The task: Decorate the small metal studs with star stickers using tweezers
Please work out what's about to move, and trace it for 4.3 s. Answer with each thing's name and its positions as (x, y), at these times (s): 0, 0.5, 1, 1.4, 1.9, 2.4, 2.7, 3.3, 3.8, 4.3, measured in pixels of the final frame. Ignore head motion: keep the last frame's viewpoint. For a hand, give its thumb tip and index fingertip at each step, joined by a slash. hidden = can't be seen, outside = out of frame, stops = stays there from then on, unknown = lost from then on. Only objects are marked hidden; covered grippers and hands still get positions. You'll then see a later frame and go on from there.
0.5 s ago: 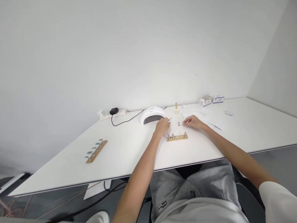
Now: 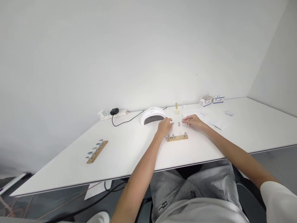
small metal stud with nail tip: (183, 121) (181, 119) (180, 118) (179, 118) (176, 114) (177, 134) (179, 135) stops
left hand: (172, 123)/(173, 122) (184, 119)/(180, 120) (183, 118)/(180, 120) (182, 117)/(180, 119) (176, 115)/(176, 116) (178, 134)/(177, 138) (179, 137)/(180, 138) stops
right hand: (182, 122)/(183, 122) (181, 119)/(181, 120) (182, 119)/(180, 119) (182, 119)/(181, 118) (183, 120)/(184, 119) (189, 139)/(187, 134) (185, 139)/(185, 136) stops

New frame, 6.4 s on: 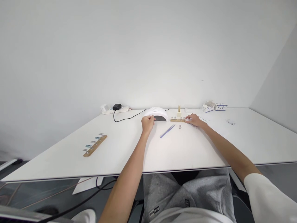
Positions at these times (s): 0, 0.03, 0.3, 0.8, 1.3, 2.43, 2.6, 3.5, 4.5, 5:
small metal stud with nail tip: (180, 127) (180, 127) (180, 127) (180, 127) (179, 128) (182, 141) stops
left hand: (153, 116)/(156, 120) (153, 116)/(156, 120) (156, 117)/(158, 121) (170, 127)/(170, 126) (169, 130)/(170, 127) (169, 130)/(169, 128) (169, 130)/(170, 128) (183, 117)/(185, 116) (168, 119)/(171, 118) (169, 119)/(172, 119)
right hand: (185, 122)/(186, 119) (186, 122)/(186, 119) (190, 121)/(191, 118) (187, 127)/(186, 125) (179, 129)/(180, 128) (203, 115)/(205, 115) (209, 116)/(211, 116) (195, 124)/(200, 114) (208, 117)/(205, 117) (211, 114)/(207, 112)

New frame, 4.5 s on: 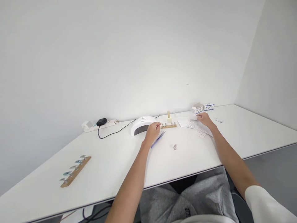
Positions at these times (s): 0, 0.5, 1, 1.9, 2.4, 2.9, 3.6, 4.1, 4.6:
blue tweezers: (158, 139) (158, 139) (158, 139) (158, 139) (158, 139) (158, 139) (160, 136) (161, 134) (160, 124)
white star sticker sheet: hidden hidden hidden (194, 122) (196, 121) (198, 121) (175, 116) (175, 118) (176, 120)
left hand: (159, 126)/(162, 124) (159, 126)/(163, 125) (160, 126)/(163, 125) (161, 126)/(164, 126) (161, 126)/(164, 126) (161, 126)/(164, 125) (165, 131)/(161, 132) (160, 138)/(161, 136) (161, 124)/(162, 126)
right hand: (198, 118)/(195, 118) (201, 115)/(196, 113) (204, 120)/(205, 120) (193, 123)/(201, 117) (200, 119)/(203, 115) (205, 116)/(206, 115) (180, 114)/(181, 112) (178, 119)/(179, 112) (178, 120)/(180, 118)

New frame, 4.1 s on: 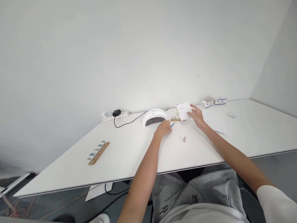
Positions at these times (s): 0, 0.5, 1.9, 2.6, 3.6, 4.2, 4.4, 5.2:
blue tweezers: (171, 126) (170, 116) (179, 120) (179, 120) (179, 119) (179, 119) (179, 120) hidden
white star sticker sheet: (184, 111) (186, 113) (184, 119) stops
left hand: (169, 130)/(170, 128) (171, 117)/(172, 118) (180, 120)/(180, 122) stops
right hand: (188, 112)/(189, 106) (187, 114)/(190, 112) (184, 116)/(185, 116) (184, 115)/(186, 117) (185, 115)/(186, 116) (185, 115)/(186, 116) (185, 115)/(188, 116) (185, 115)/(185, 116)

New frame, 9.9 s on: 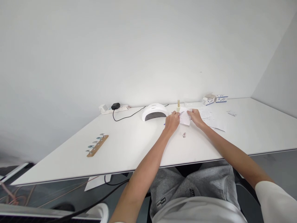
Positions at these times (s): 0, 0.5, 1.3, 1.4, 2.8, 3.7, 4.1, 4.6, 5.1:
small metal stud with nail tip: (184, 135) (184, 135) (184, 135) (184, 135) (182, 131) (187, 113) stops
white star sticker sheet: (185, 116) (191, 118) (186, 126) stops
left hand: (178, 115)/(179, 116) (180, 111)/(181, 110) (180, 112)/(182, 109) (180, 112)/(182, 110) (180, 111)/(182, 111) (184, 114)/(184, 116) stops
right hand: (188, 112)/(189, 115) (191, 114)/(191, 114) (191, 134)/(185, 129) (189, 136)/(183, 131) (183, 133)/(182, 131) (189, 114)/(189, 113) stops

